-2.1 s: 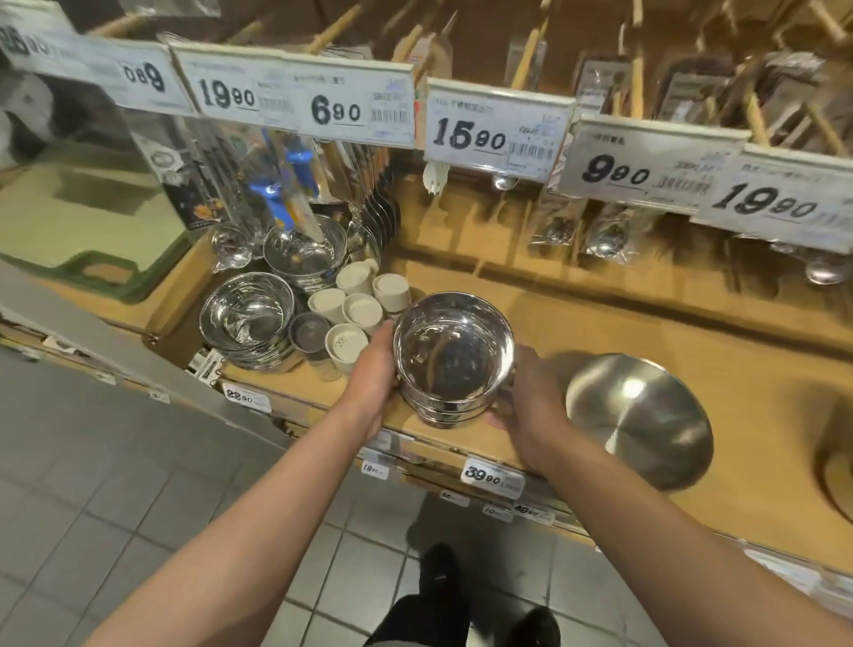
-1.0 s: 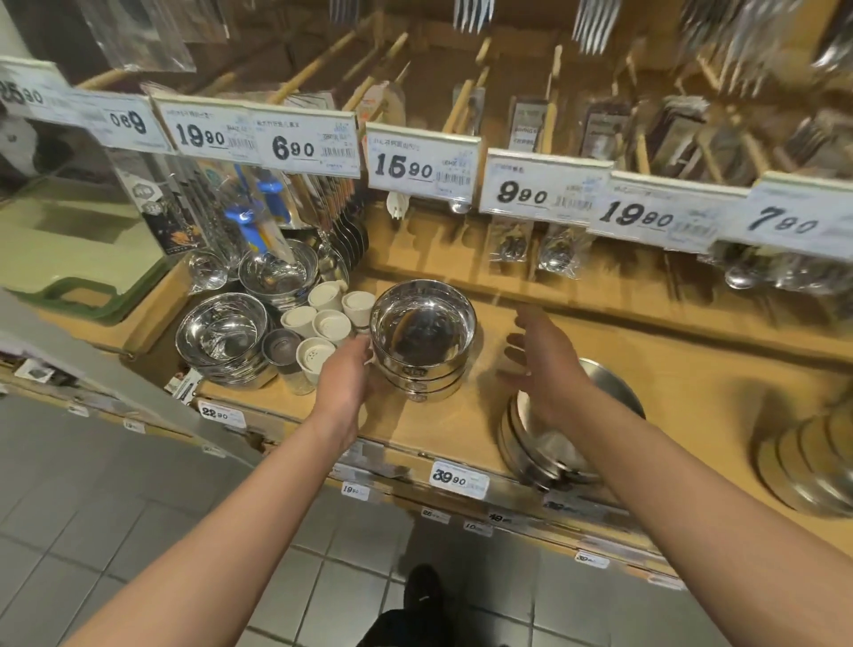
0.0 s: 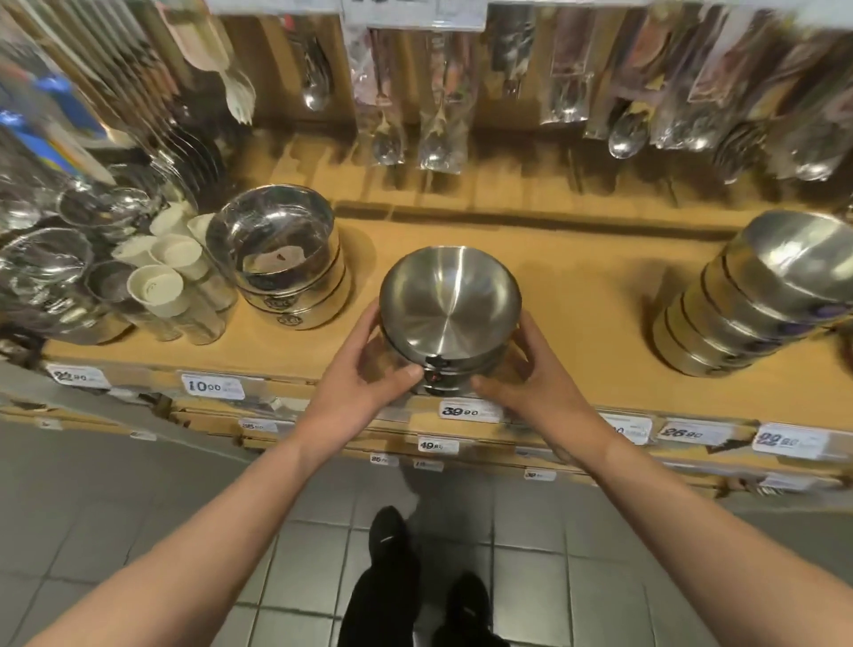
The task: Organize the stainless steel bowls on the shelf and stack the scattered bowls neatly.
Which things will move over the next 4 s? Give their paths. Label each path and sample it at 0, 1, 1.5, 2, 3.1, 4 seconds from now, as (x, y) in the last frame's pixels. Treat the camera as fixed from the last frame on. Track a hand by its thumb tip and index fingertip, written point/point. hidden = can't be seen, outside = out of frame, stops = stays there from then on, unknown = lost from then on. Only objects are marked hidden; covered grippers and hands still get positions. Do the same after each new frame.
stack of three wide brushed steel bowls: (449, 317) (435, 244) stops
left hand: (424, 373)/(396, 299) (419, 286)/(393, 230) (418, 283)/(394, 228) (418, 287)/(390, 233) (412, 288)/(388, 227) (412, 282)/(388, 223)
right hand: (468, 388)/(495, 307) (449, 283)/(465, 226) (450, 285)/(465, 221) (454, 284)/(466, 221) (457, 276)/(471, 205) (455, 275)/(469, 206)

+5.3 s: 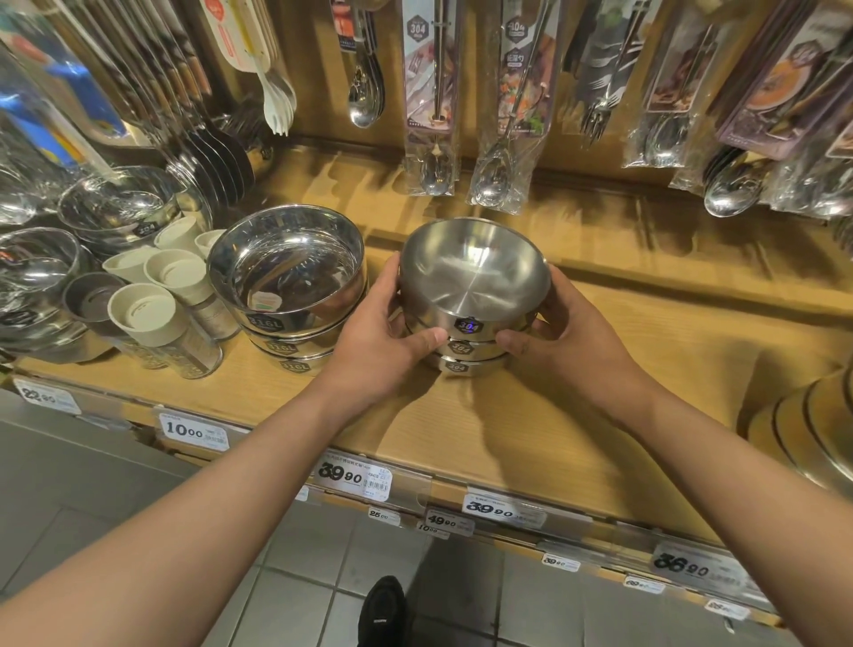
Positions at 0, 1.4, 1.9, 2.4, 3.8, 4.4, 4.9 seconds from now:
left hand: (440, 339)/(421, 255) (446, 333)/(419, 254) (448, 332)/(404, 250) (441, 337)/(425, 256) (442, 369)/(411, 308) (599, 455)/(612, 468) (808, 444)/(814, 485)
right hand: (496, 343)/(513, 263) (498, 338)/(531, 252) (495, 340)/(531, 251) (493, 336)/(518, 257) (551, 367)/(575, 320) outside outside

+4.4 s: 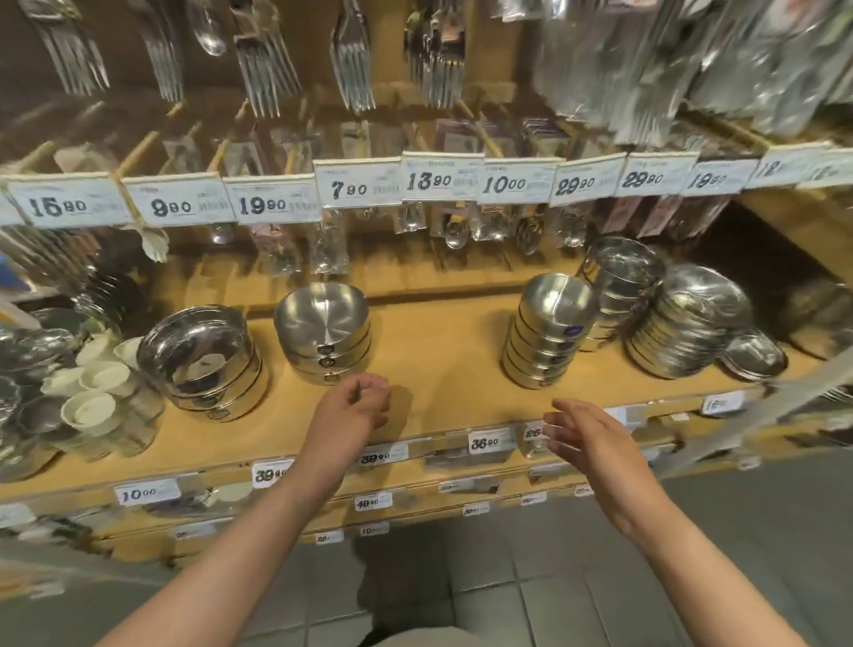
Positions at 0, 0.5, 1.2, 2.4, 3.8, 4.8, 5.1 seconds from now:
tall stack of small brushed steel bowls: (548, 330) (548, 330) (548, 330) (546, 326) (510, 273) stops
tall stack of polished steel bowls: (613, 289) (613, 289) (613, 289) (613, 289) (613, 289) (601, 288) (587, 303)
left hand: (382, 386)/(391, 389) (483, 353)/(492, 370) (516, 311)/(502, 330) (521, 296)/(525, 317) (499, 330)/(505, 358) (568, 281)/(578, 285) (552, 297)/(558, 302)
right hand: (567, 405)/(548, 404) (624, 383)/(596, 391) (603, 310)/(571, 326) (585, 309)/(556, 324) (606, 338)/(584, 351) (620, 324)/(615, 315) (606, 339)/(600, 321)

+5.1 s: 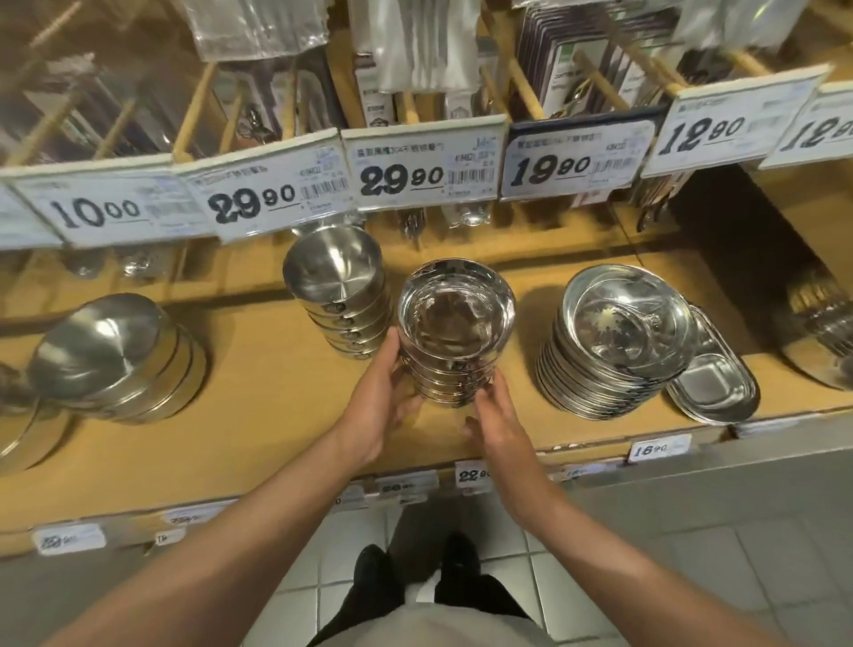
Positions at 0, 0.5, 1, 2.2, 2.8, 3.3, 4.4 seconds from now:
tall stack of small brushed steel bowls: (340, 289) (340, 289) (340, 289) (340, 289) (345, 291) (378, 304) (409, 337)
tall stack of polished steel bowls: (453, 331) (429, 346) (342, 377) (222, 367) stops
left hand: (399, 324)/(423, 322) (374, 345)/(398, 334) (281, 374)/(319, 364) (283, 451)/(311, 460) (306, 306)/(357, 297) (344, 311)/(377, 301) (366, 357)/(394, 345)
right hand: (474, 385)/(482, 350) (482, 323)/(455, 317) (396, 361)/(373, 345) (411, 358)/(407, 357) (399, 279)/(387, 279) (425, 292)/(401, 298) (463, 329)/(439, 328)

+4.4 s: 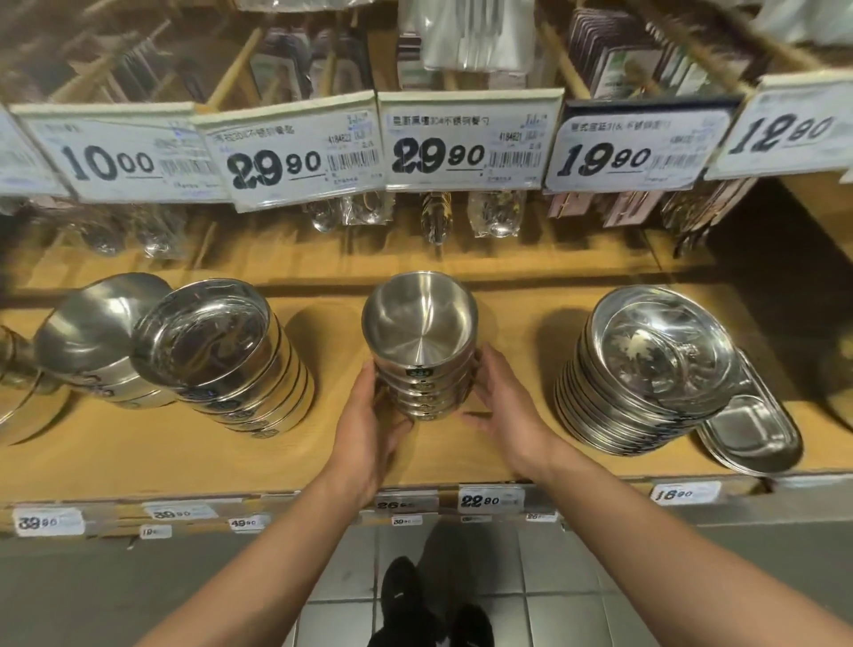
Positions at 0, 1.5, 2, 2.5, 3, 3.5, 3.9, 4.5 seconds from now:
tall stack of small brushed steel bowls: (422, 344) (417, 344) (417, 344) (429, 330) (448, 329) stops
tall stack of polished steel bowls: (224, 356) (224, 356) (224, 356) (224, 356) (224, 356) (224, 356) (259, 337) (283, 326)
stack of shallow polished steel dishes: (644, 370) (616, 328) stops
left hand: (376, 361)/(406, 352) (566, 327)/(591, 334) (366, 381)/(389, 392) (390, 334)/(414, 340) (371, 372)/(391, 372) (184, 390)/(212, 388) (221, 349)/(243, 355) (216, 343)/(254, 347)
right hand: (481, 342)/(455, 338) (679, 336)/(660, 327) (510, 362)/(502, 358) (481, 329)/(454, 325) (488, 381)/(467, 386) (323, 371)/(341, 366) (311, 345)/(276, 347) (333, 357)/(319, 352)

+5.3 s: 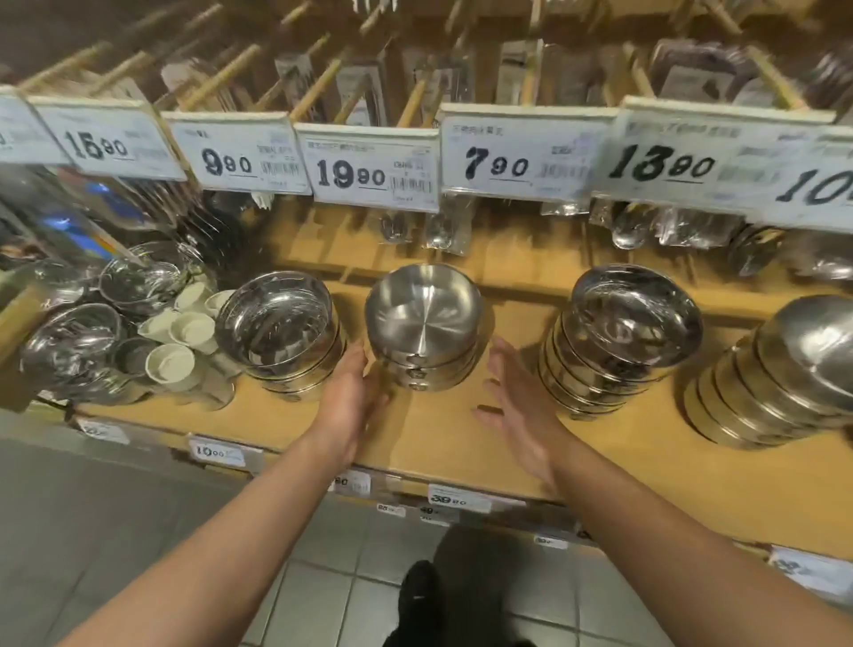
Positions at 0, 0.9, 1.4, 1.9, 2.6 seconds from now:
stack of three wide polished steel bowls: (283, 334) (283, 334) (283, 334) (283, 334) (300, 328)
stack of three wide brushed steel bowls: (425, 326) (446, 331) stops
left hand: (362, 349)/(383, 335) (390, 339)/(407, 331) (382, 342)/(395, 327) (314, 416)/(332, 409) (234, 333)/(263, 337)
right hand: (496, 339)/(492, 332) (497, 333)/(475, 328) (496, 327)/(476, 322) (451, 397)/(437, 416) (331, 317)/(321, 311)

